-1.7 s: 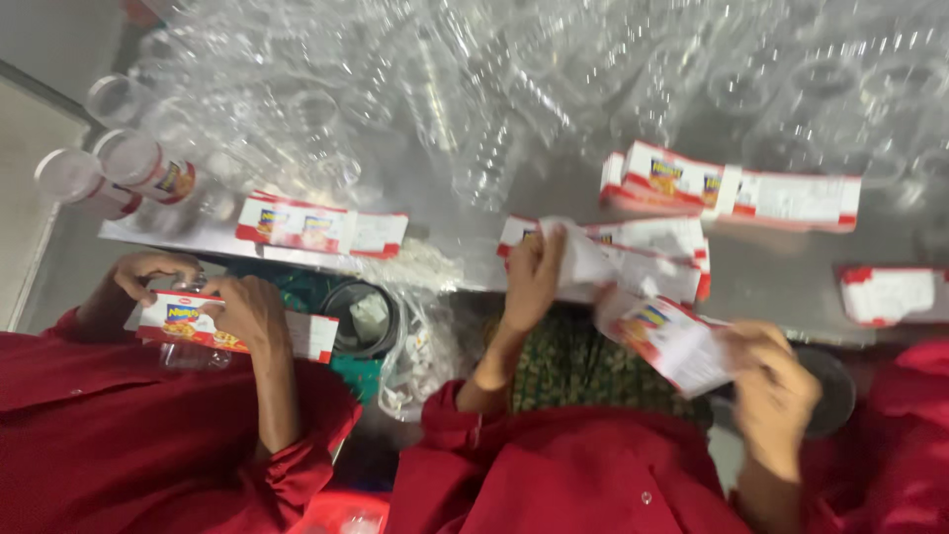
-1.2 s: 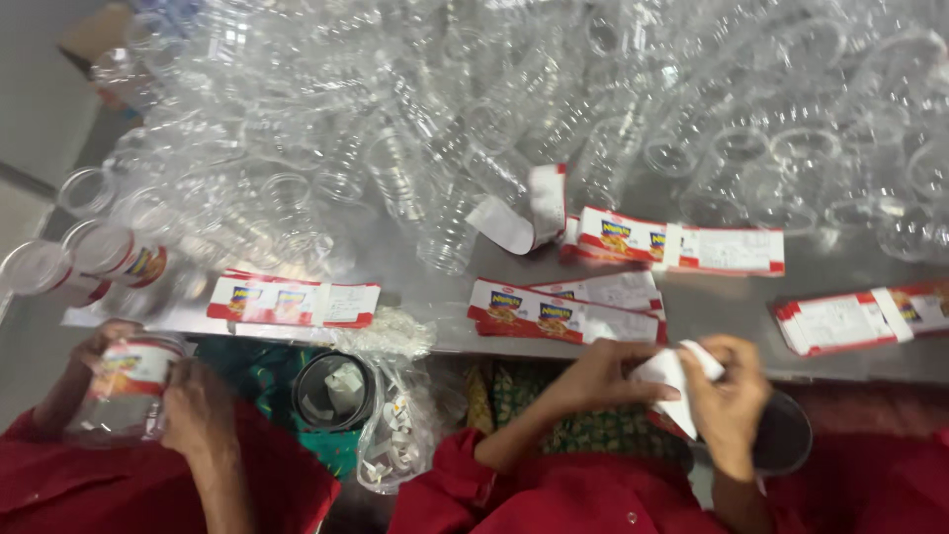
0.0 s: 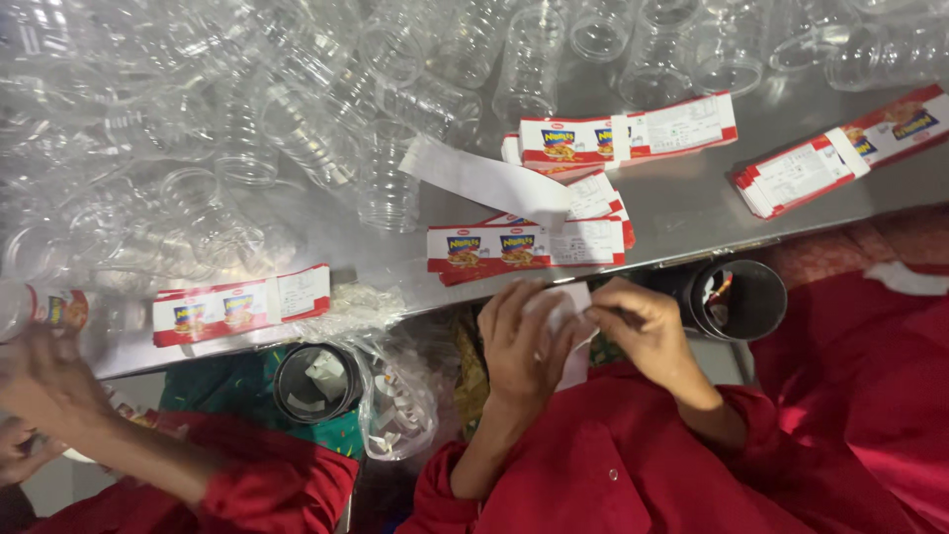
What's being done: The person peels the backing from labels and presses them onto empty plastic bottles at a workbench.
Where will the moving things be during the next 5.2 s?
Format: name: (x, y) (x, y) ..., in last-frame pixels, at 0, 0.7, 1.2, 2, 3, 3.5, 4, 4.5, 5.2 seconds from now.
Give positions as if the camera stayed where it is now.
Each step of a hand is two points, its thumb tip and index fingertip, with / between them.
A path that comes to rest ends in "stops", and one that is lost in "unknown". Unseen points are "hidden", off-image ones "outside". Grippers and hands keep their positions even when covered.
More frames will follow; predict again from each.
red and white Nibbles label: (571, 329) (571, 379) (623, 337) (663, 249) (583, 387) (586, 384) (589, 372) (574, 279) (537, 290)
clear plastic jar: (389, 178) (389, 178) (389, 178) (389, 178) (553, 374) (565, 377) (575, 381) (595, 277) (520, 295)
left hand: (566, 322)/(554, 298) (538, 350)/(541, 348) (410, 363)/(402, 358) (402, 224)/(376, 220) (508, 347)/(526, 311) (572, 393)/(543, 313) (566, 390)/(547, 321) (520, 327)/(531, 325) (500, 306)/(502, 312)
right hand: (593, 316)/(590, 308) (585, 356)/(569, 348) (638, 279)/(632, 291) (674, 248)/(698, 244) (588, 385)/(575, 364) (588, 385)/(575, 362) (613, 350)/(621, 335) (621, 306)/(607, 290) (565, 296)/(572, 290)

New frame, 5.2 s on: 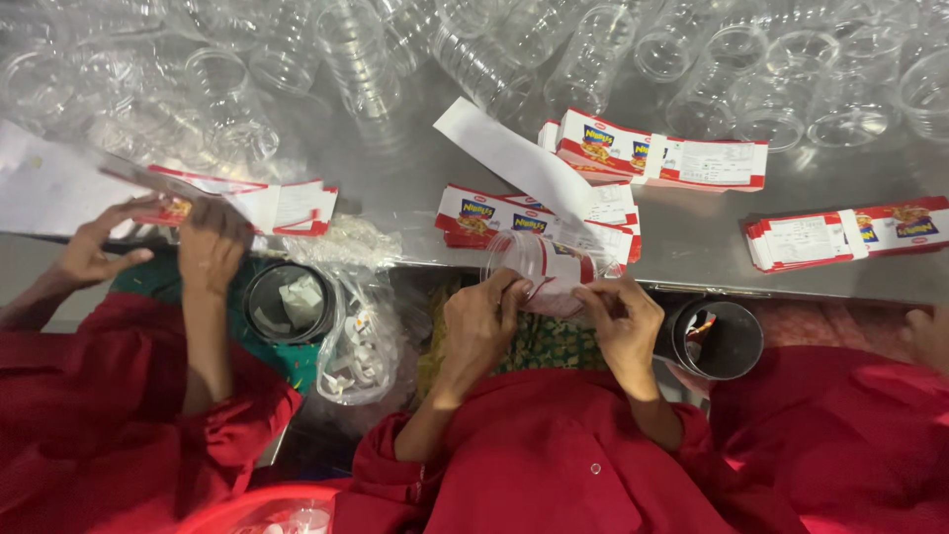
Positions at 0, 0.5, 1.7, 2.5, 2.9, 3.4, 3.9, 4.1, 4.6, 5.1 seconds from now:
red and white Nibbles label: (560, 276) (386, 407) hidden hidden hidden hidden hidden hidden hidden hidden
red and white Nibbles label: (516, 160) (476, 188) (623, 246) (591, 328) (561, 327) (553, 339) (616, 342) (612, 346) (731, 348) (674, 319)
red and white Nibbles label: hidden hidden hidden hidden hidden hidden hidden hidden (390, 182) (456, 149)
clear plastic jar: (552, 273) (374, 413) hidden hidden hidden hidden hidden hidden hidden hidden
left hand: (526, 280)/(524, 287) (403, 419)/(399, 411) (607, 263)/(601, 244) (581, 320)/(580, 309) (519, 304)/(522, 302) (478, 328)/(489, 328) (589, 309)/(587, 338) (597, 319)/(609, 345) (458, 135)/(464, 144) (518, 330)/(518, 320)
right hand: (581, 290)/(591, 286) (545, 233)/(563, 216) (650, 257)/(669, 227) (596, 319)/(589, 307) (590, 314)/(581, 314) (560, 328)/(541, 286) (607, 330)/(612, 283) (605, 329)/(607, 276) (781, 318)/(780, 332) (701, 309)/(693, 305)

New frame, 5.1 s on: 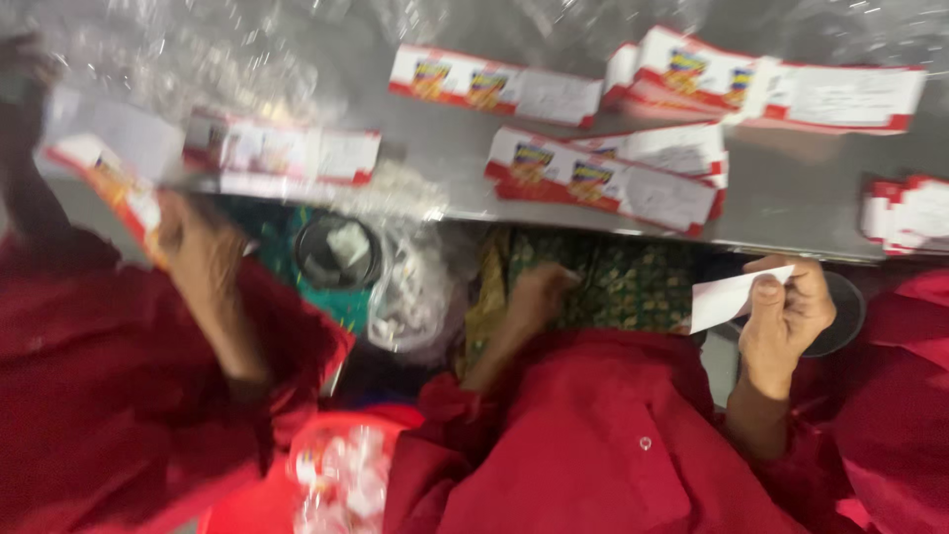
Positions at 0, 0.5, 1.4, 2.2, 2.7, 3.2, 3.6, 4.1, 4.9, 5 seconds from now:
red and white Nibbles label: (737, 297) (592, 286) (616, 271) (679, 282) (582, 294) (627, 299) (712, 285) (772, 241) (661, 316) (628, 328)
clear plastic jar: outside outside outside outside outside outside outside outside (550, 296) (553, 294)
left hand: (553, 282)/(554, 272) (368, 231)/(376, 228) (614, 264)/(604, 231) (598, 279)/(595, 265) (570, 280)/(571, 274) (244, 211)/(270, 195) (420, 198)/(436, 191) (588, 38)/(552, 4) (529, 251)/(533, 252) (518, 256)/(532, 250)
right hand: (770, 282)/(760, 274) (604, 268)/(621, 240) (634, 285)/(654, 228) (613, 281)/(608, 267) (590, 281)/(587, 278) (670, 287)/(663, 284) (740, 236)/(702, 246) (766, 248)/(821, 231) (674, 317)/(675, 295) (640, 329)/(634, 307)

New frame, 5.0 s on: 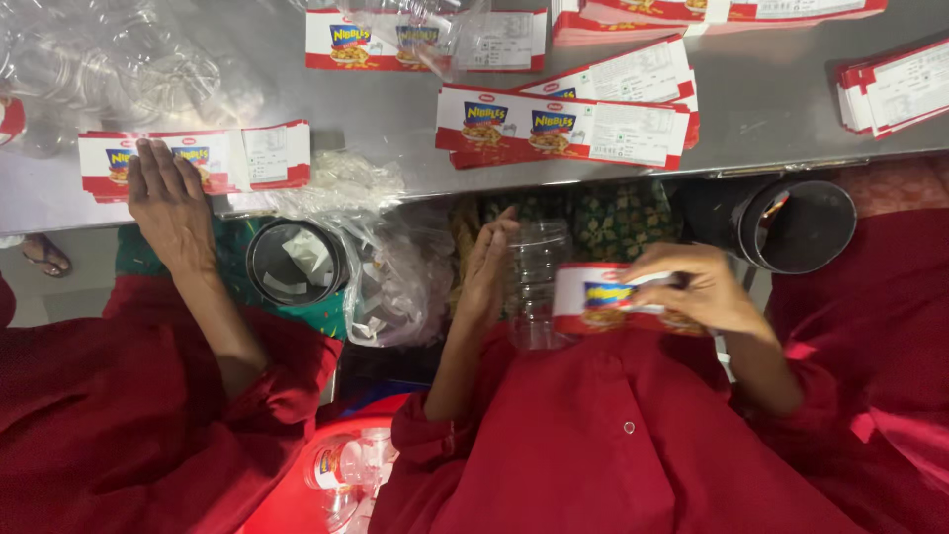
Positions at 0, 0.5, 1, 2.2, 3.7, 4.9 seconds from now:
red and white Nibbles label: (626, 300) (592, 294) (590, 280) (570, 195) hidden hidden
red and white Nibbles label: (424, 40) (424, 40) (424, 40) (424, 40) (719, 228) (657, 260)
clear plastic jar: (540, 285) (562, 283) (572, 282) (553, 202) hidden hidden
left hand: (501, 236)/(516, 226) (560, 297)/(542, 212) (556, 288)/(546, 212) (535, 226)/(530, 232) (635, 198)/(641, 202) (601, 242)/(606, 233)
right hand: (639, 299)/(630, 277) (598, 288)/(585, 271) (609, 267)/(616, 244) (582, 183)/(605, 169) (767, 217)/(696, 179) (628, 248)/(622, 232)

